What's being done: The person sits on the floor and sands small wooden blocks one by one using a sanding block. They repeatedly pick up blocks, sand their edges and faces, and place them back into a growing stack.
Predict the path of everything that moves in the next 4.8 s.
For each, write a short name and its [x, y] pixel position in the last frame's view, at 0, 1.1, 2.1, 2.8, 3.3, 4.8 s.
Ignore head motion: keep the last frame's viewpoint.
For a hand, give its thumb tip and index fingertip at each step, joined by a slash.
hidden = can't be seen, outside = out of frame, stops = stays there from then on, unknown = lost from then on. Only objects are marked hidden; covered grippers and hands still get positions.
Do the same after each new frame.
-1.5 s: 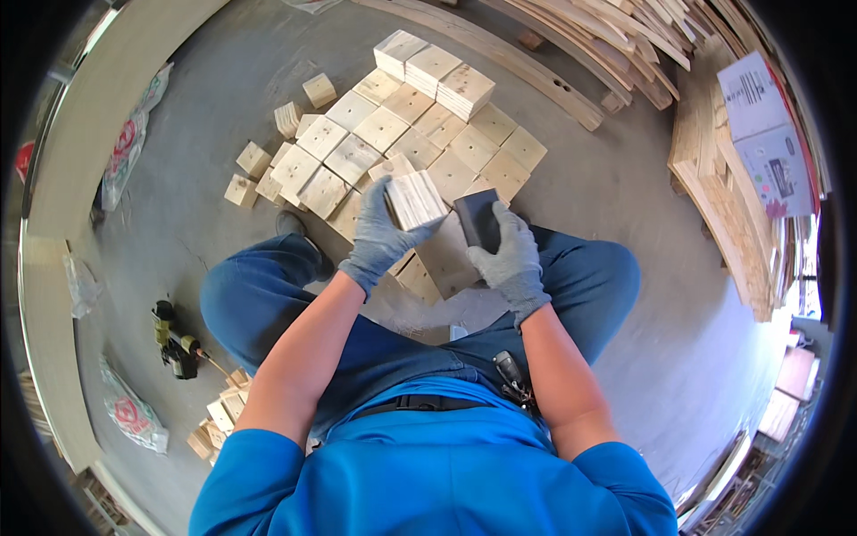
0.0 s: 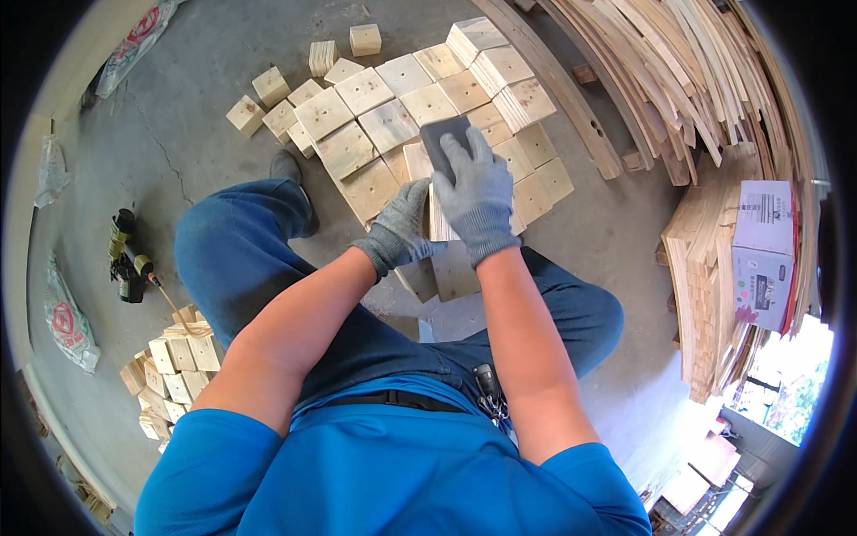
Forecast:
small square wooden block: [441, 214] [457, 212] [451, 208] [461, 194] [455, 206] [445, 201]
black sanding block: [449, 150] [474, 259] [506, 222] [515, 230] [514, 226] [470, 197]
left hand: [447, 243]/[434, 181] [444, 243]/[437, 185] [440, 245]/[429, 169] [437, 243]/[454, 191] [428, 244]/[425, 164] [453, 229]/[442, 172]
right hand: [440, 177]/[448, 139] [464, 294]/[474, 256] [499, 234]/[520, 214] [507, 238]/[530, 220] [502, 245]/[531, 219] [456, 224]/[470, 187]

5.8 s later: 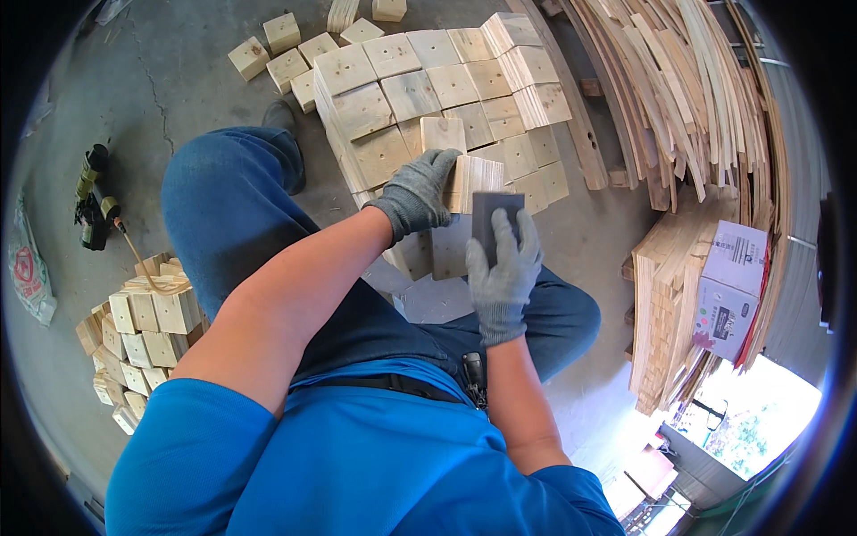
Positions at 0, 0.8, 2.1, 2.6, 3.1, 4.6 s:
small square wooden block: [475, 181] [465, 184] [451, 189] [473, 182] stops
black sanding block: [497, 224] [500, 197] [481, 138] [489, 225] [507, 131] [496, 242]
right hand: [475, 247]/[499, 214] [478, 220]/[501, 186] [467, 158]/[484, 127] [469, 251]/[489, 218] [496, 146]/[514, 120] [476, 267]/[503, 236]

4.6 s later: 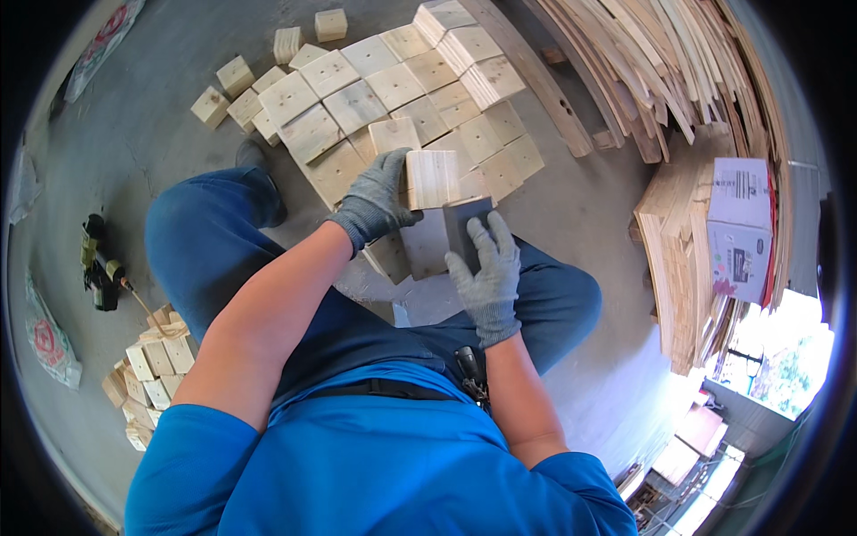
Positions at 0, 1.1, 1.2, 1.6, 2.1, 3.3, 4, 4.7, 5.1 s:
black sanding block: [467, 230] [468, 240] [467, 239] [467, 234] [470, 236] [459, 191] [436, 135] [430, 130] [445, 214]
left hand: [417, 214]/[406, 153] [417, 200]/[423, 135] [413, 201]/[423, 142] [411, 232]/[430, 179] [403, 219]/[399, 145] [418, 219]/[410, 160] stops
right hand: [453, 260]/[472, 222] [457, 257]/[481, 232] [457, 256]/[482, 230] [457, 251]/[483, 227] [459, 251]/[485, 228] [447, 220]/[464, 181] [426, 159]/[439, 125] [422, 154]/[434, 120] [439, 249]/[449, 209]

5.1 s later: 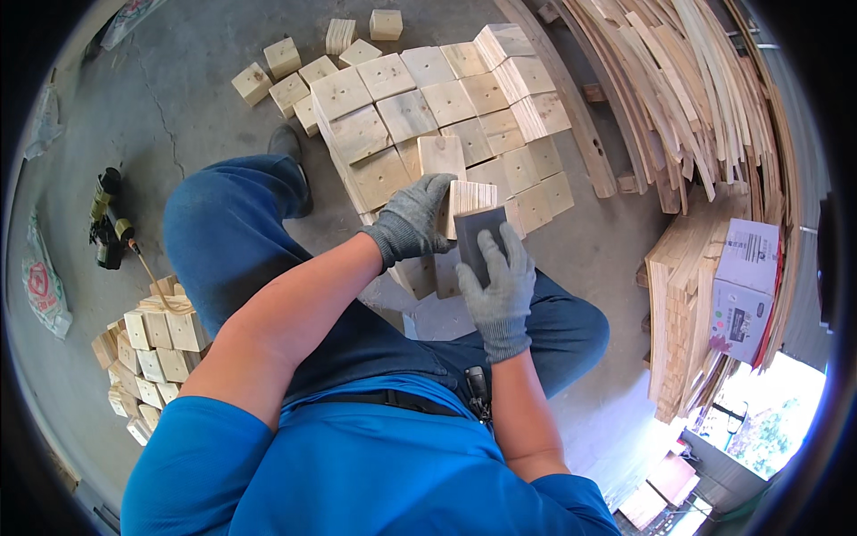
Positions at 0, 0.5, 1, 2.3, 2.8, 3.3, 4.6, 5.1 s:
small square wooden block: [470, 202] [466, 208] [468, 208] [470, 210] [467, 209] [472, 210] [477, 221] [473, 233]
black sanding block: [481, 240] [500, 162] [505, 227] [516, 193] [511, 179] [515, 204] [530, 195] [529, 212]
left hand: [450, 240]/[452, 179] [450, 235]/[451, 177] [450, 240]/[452, 179] [450, 239]/[453, 178] [451, 238]/[452, 177] [452, 241]/[455, 178] [454, 245]/[459, 184] [445, 253]/[465, 199]
right hand: [468, 272]/[485, 236] [486, 182]/[505, 153] [489, 249]/[509, 218] [498, 214]/[518, 185] [497, 198]/[513, 170] [500, 228]/[519, 199] [533, 206]/[531, 178] [532, 228]/[527, 196]

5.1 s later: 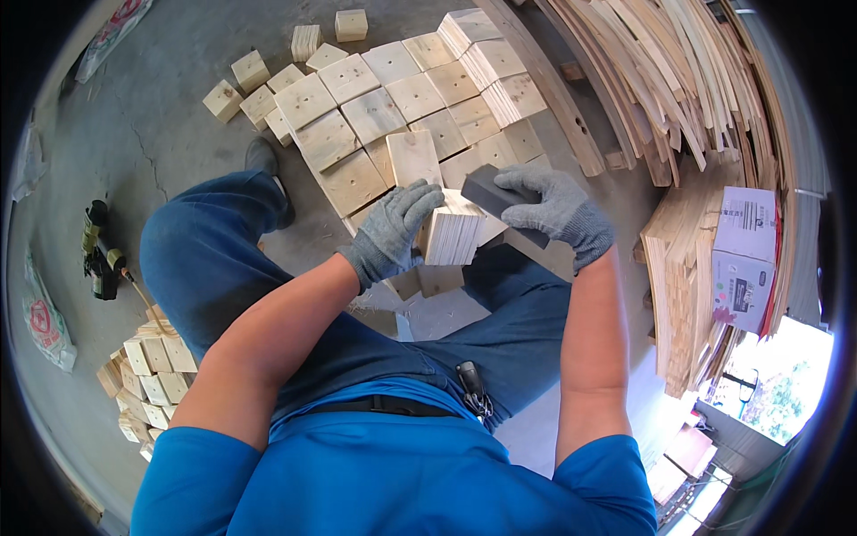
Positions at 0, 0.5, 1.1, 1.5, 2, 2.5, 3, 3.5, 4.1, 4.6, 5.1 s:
small square wooden block: [453, 229] [454, 230] [453, 226] [422, 168] [338, 144] [434, 172] [467, 191] [558, 173] [544, 146] [540, 150] [534, 152]
black sanding block: [502, 204] [507, 204] [533, 205] [498, 222] [421, 225] [434, 253] [434, 253] [432, 216] [427, 218] stops
left hand: [427, 251]/[441, 195] [425, 253]/[444, 196] [422, 246]/[440, 191] [422, 209]/[402, 148] [346, 173]/[328, 145] [423, 189]/[424, 178] [446, 212]/[457, 209] [471, 267]/[457, 227] [452, 280]/[453, 238] stops
right hand: [512, 219]/[504, 186] [511, 222]/[506, 191] [530, 216]/[537, 185] [482, 233]/[503, 205] [406, 253]/[421, 212] [426, 247]/[492, 197] [446, 233]/[513, 190] [574, 169]/[573, 159] [563, 136]/[554, 133] [559, 136]/[549, 135] [556, 137]/[545, 138]

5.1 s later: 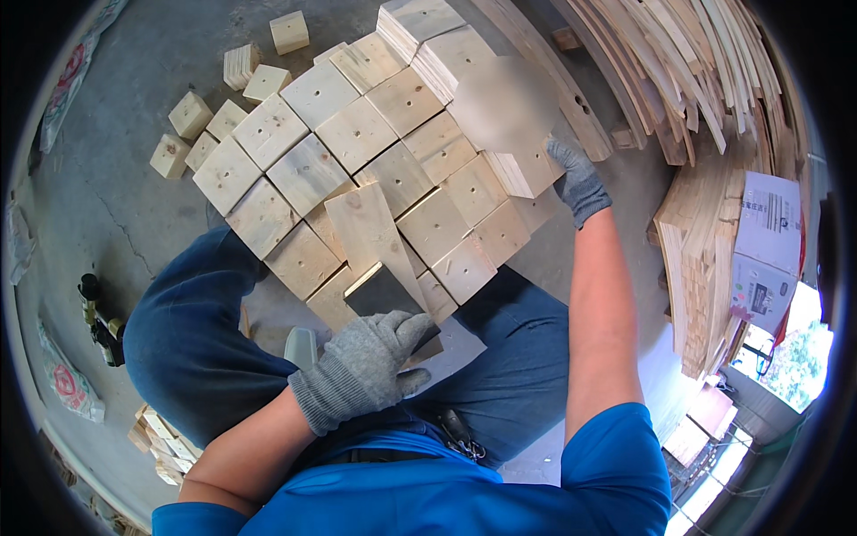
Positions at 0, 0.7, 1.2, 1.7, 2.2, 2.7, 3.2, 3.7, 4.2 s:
black sanding block: [386, 301] [387, 302] [378, 313] [391, 325] [383, 301] [368, 321] [344, 298] [316, 258] [303, 254]
short flat wooden plank: [371, 248] [371, 248] [371, 248] [371, 248] [371, 248] [371, 248] [371, 248] [396, 283] [395, 304]
left hand: [425, 377]/[424, 322] [424, 372]/[424, 321] [426, 376]/[429, 326] [376, 327]/[379, 303] [337, 289]/[321, 250] [386, 320]/[341, 238] [325, 256]/[307, 216] [277, 227]/[264, 195] [267, 226]/[251, 195]
right hand: [552, 142]/[539, 140] [549, 137]/[535, 136] [558, 193]/[567, 178] [386, 319]/[420, 262] [384, 320]/[412, 263] [372, 333]/[418, 276] [449, 278]/[487, 255] [430, 304]/[429, 309] [430, 326]/[425, 317]

